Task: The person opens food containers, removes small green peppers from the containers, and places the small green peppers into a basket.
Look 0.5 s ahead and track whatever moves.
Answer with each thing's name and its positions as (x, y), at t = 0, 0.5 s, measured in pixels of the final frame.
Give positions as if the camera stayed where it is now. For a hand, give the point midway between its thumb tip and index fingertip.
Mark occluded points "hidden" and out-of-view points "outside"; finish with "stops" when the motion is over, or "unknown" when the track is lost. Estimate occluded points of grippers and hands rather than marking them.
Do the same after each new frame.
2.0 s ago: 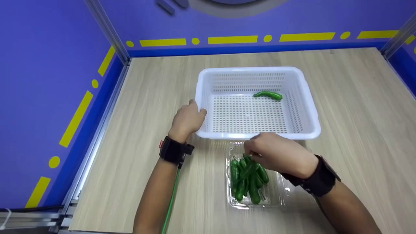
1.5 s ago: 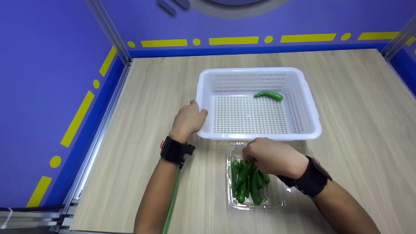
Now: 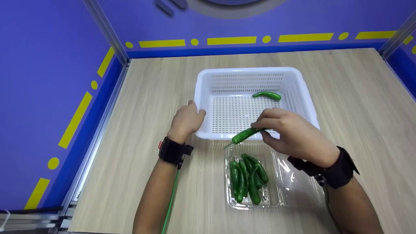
small green pepper: (246, 135) (258, 102)
right hand: (259, 133) (272, 106)

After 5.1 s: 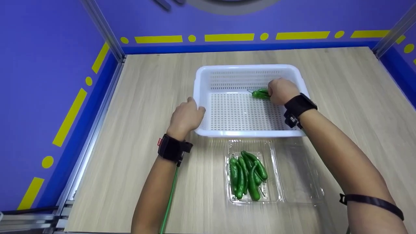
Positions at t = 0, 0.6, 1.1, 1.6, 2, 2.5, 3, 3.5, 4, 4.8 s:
right hand: (278, 98) (277, 98) (272, 91) (274, 83) (280, 74) (284, 71) (286, 84) (281, 98) (271, 119) (253, 164)

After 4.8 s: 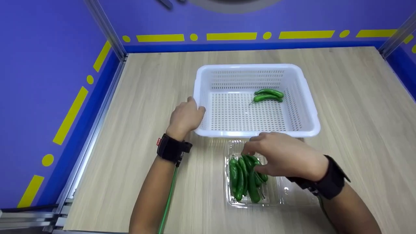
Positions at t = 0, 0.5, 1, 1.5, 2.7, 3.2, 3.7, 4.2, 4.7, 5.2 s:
long curved green pepper: (245, 174) (245, 174) (245, 174) (245, 174) (243, 175) (244, 175) (245, 175) (249, 172) (247, 169) (242, 150)
right hand: (252, 165) (250, 169) (244, 163) (244, 164) (248, 165) (252, 164) (255, 165) (259, 165) (258, 163) (257, 149)

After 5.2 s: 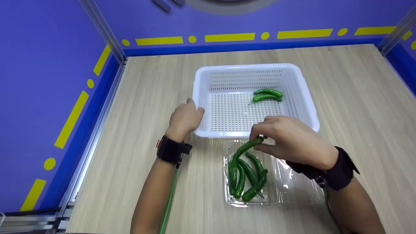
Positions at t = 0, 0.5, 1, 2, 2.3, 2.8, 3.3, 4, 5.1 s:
long curved green pepper: (241, 150) (249, 128) (264, 109) (287, 91) (286, 89) (284, 85) (274, 84) (264, 88) (262, 104)
right hand: (256, 149) (262, 130) (279, 116) (304, 100) (303, 98) (299, 94) (287, 89) (273, 91) (274, 106)

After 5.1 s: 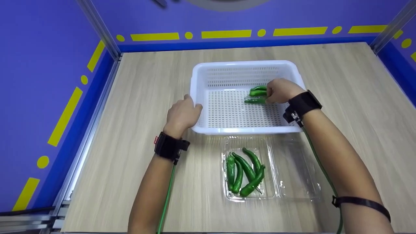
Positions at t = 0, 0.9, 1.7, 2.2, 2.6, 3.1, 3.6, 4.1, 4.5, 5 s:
right hand: (270, 103) (271, 103) (271, 100) (271, 90) (274, 83) (282, 69) (285, 79) (282, 96) (268, 122) (251, 156)

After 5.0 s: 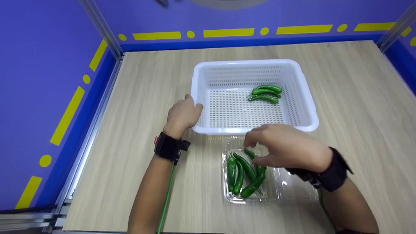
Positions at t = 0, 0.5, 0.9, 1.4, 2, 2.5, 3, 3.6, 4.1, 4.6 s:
right hand: (252, 157) (245, 164) (240, 165) (238, 166) (235, 166) (237, 164) (239, 160) (243, 160) (255, 160) (256, 161)

